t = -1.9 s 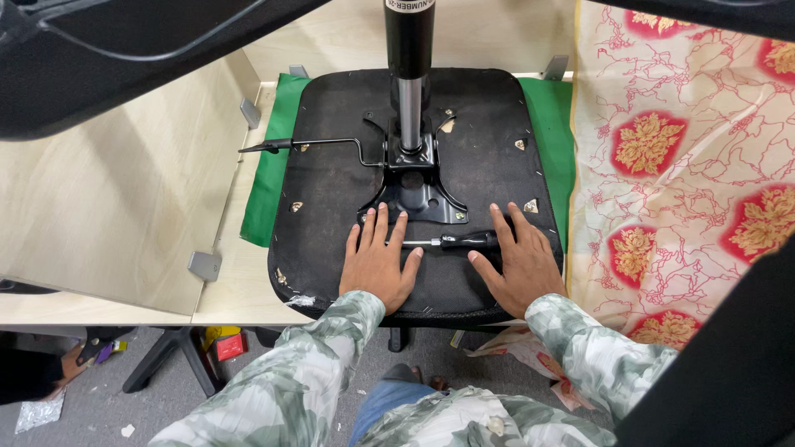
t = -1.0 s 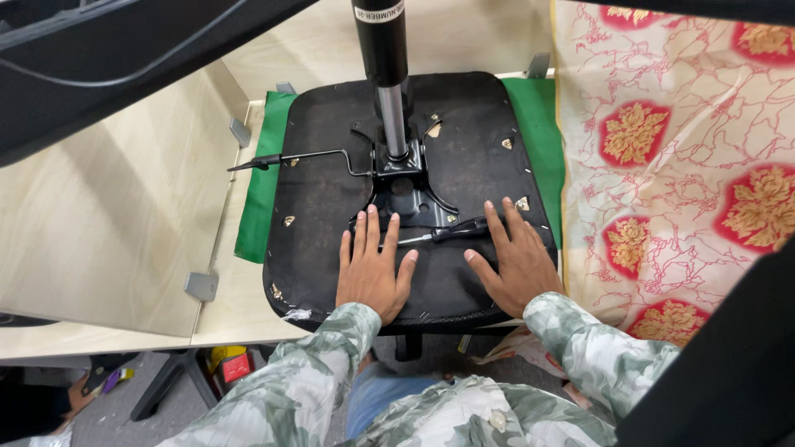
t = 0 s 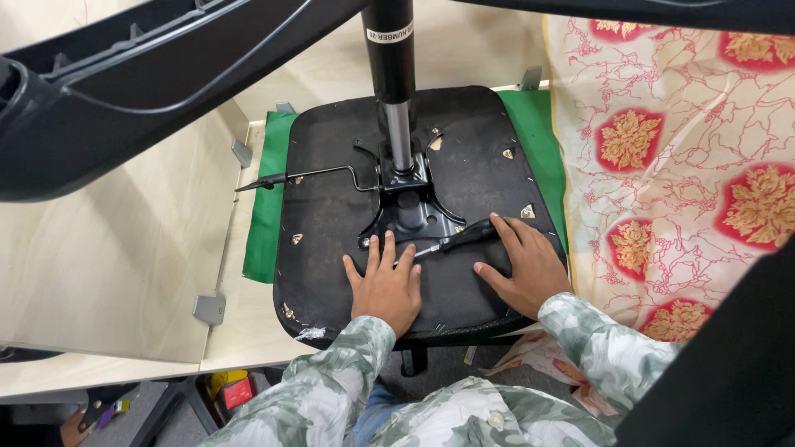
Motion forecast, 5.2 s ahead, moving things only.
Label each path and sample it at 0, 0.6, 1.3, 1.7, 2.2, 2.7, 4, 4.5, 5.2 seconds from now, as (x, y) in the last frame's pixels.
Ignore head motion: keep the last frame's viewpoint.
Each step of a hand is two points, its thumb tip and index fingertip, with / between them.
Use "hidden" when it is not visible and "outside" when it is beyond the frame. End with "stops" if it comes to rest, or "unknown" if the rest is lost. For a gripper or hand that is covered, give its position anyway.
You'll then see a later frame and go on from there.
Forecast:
black-handled screwdriver: (452, 241) (532, 223) (590, 233) (591, 236) (586, 239) (568, 220) (576, 211) (579, 208) (564, 195)
left hand: (417, 271)/(410, 246) (517, 252)/(515, 241) (528, 270)/(556, 257) (543, 274)/(558, 264) (541, 280)/(559, 263) (534, 282)/(556, 266) (542, 282)/(559, 271) (541, 276)/(554, 269) (549, 282)/(555, 274)
right hand: (479, 268)/(497, 214) (552, 181)/(540, 163) (628, 165)/(610, 181) (637, 170)/(619, 185) (635, 180)/(620, 193) (629, 174)/(617, 189) (631, 166)/(605, 188) (677, 161)/(648, 193) (638, 169)/(618, 183)

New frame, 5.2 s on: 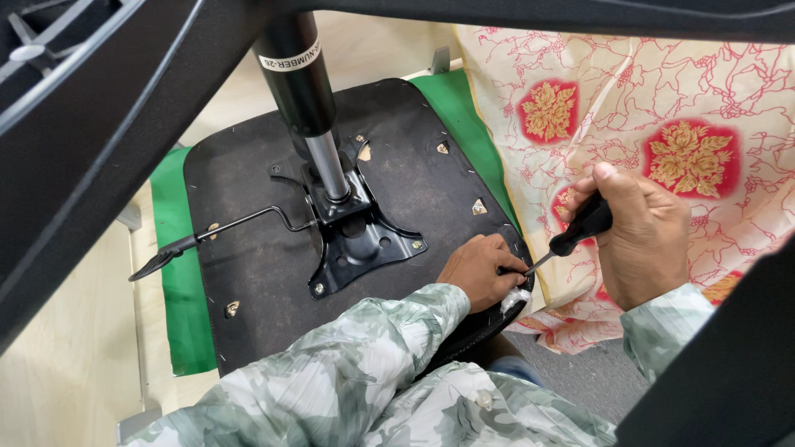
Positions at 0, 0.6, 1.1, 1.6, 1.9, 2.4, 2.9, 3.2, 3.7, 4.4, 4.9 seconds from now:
black-handled screwdriver: (568, 240) (559, 239) (552, 239) (547, 239) (563, 235) (567, 240) (558, 235) (562, 238) (565, 234) (562, 239) (558, 234)
right hand: (609, 171)/(590, 187) (586, 183)/(586, 183) (576, 185)/(570, 180) (580, 185)/(558, 188) (617, 175)/(599, 182) (618, 183)/(605, 181) (601, 173)/(572, 181) (609, 173)/(581, 186) (609, 172)/(604, 177) (614, 189)/(595, 183) (608, 176)/(590, 175)

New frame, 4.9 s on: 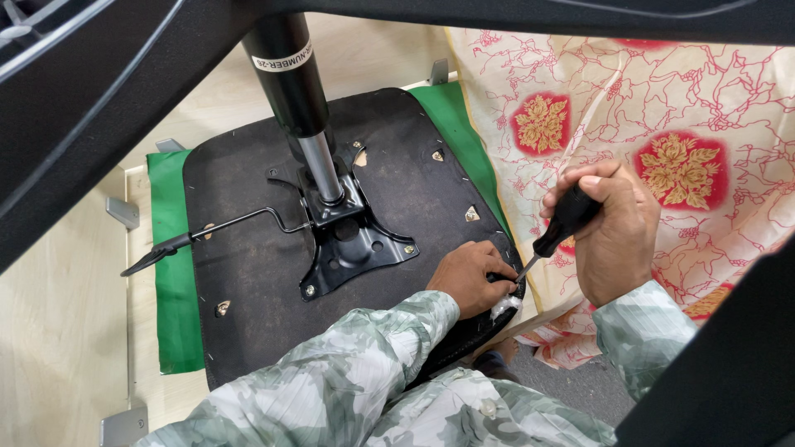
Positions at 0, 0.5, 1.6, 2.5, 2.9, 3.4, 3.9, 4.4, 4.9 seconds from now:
right hand: (597, 182)/(580, 181) (600, 187)/(581, 178) (609, 189)/(581, 192) (599, 168)/(572, 183) (595, 158)/(560, 180) (574, 186)/(573, 186) (602, 180)/(592, 175) (622, 191)/(594, 188) (618, 194)/(597, 186)

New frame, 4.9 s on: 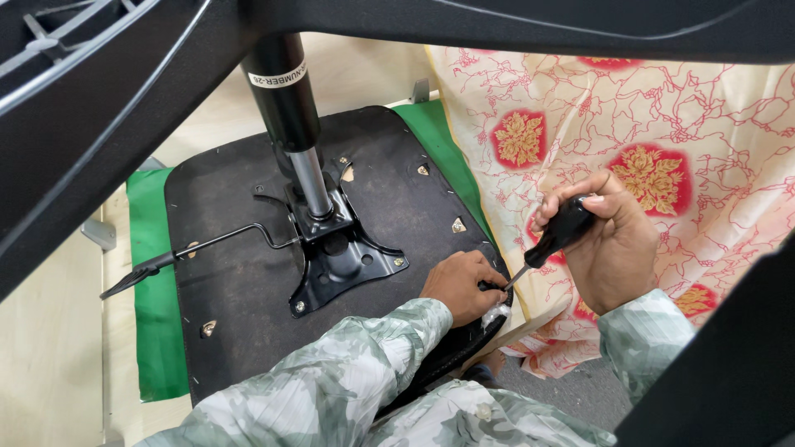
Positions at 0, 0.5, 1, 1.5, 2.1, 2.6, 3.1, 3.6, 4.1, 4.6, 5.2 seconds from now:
left hand: (504, 297)/(505, 287) (503, 297)/(505, 286) (504, 297)/(506, 286) (504, 296)/(504, 286) (505, 298)/(505, 286) (506, 298)/(504, 287) (504, 298)/(505, 288) (505, 299)/(505, 288) (501, 298)/(496, 288) (506, 325)/(496, 280) (502, 332)/(501, 285)
right hand: (596, 203)/(577, 196) (580, 198)/(554, 191) (578, 194)/(545, 197) (567, 184)/(541, 190) (569, 180)/(541, 191) (566, 174)/(547, 184) (574, 172)/(549, 188) (572, 187)/(571, 181) (578, 201)/(557, 199) (571, 205)/(557, 197) (587, 189)/(550, 201)

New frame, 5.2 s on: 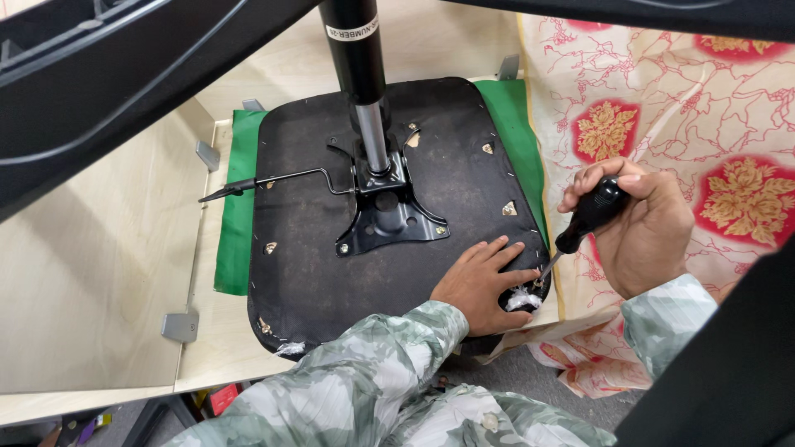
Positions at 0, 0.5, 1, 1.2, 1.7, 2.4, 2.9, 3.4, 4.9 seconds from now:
right hand: (638, 177)/(595, 187) (628, 181)/(588, 192) (629, 173)/(603, 182) (631, 179)/(621, 178) (633, 187)/(608, 184) (644, 164)/(614, 177) (603, 178)/(593, 176) (605, 177)/(577, 174) (621, 173)/(595, 183)

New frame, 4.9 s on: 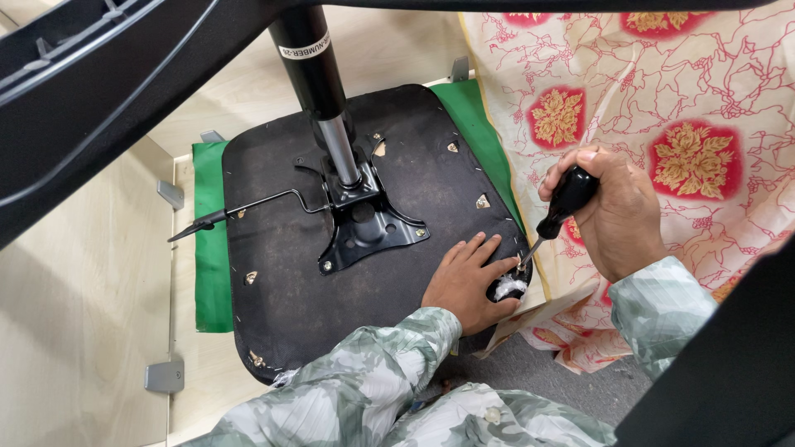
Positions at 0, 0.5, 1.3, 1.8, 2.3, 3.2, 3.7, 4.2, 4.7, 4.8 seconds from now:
right hand: (590, 154)/(567, 166) (587, 154)/(561, 173) (595, 143)/(569, 166) (591, 144)/(564, 167) (590, 146)/(564, 169) (588, 154)/(587, 158) (579, 155)/(571, 155) (598, 152)/(566, 165) (584, 160)/(576, 161) (586, 156)/(580, 158)

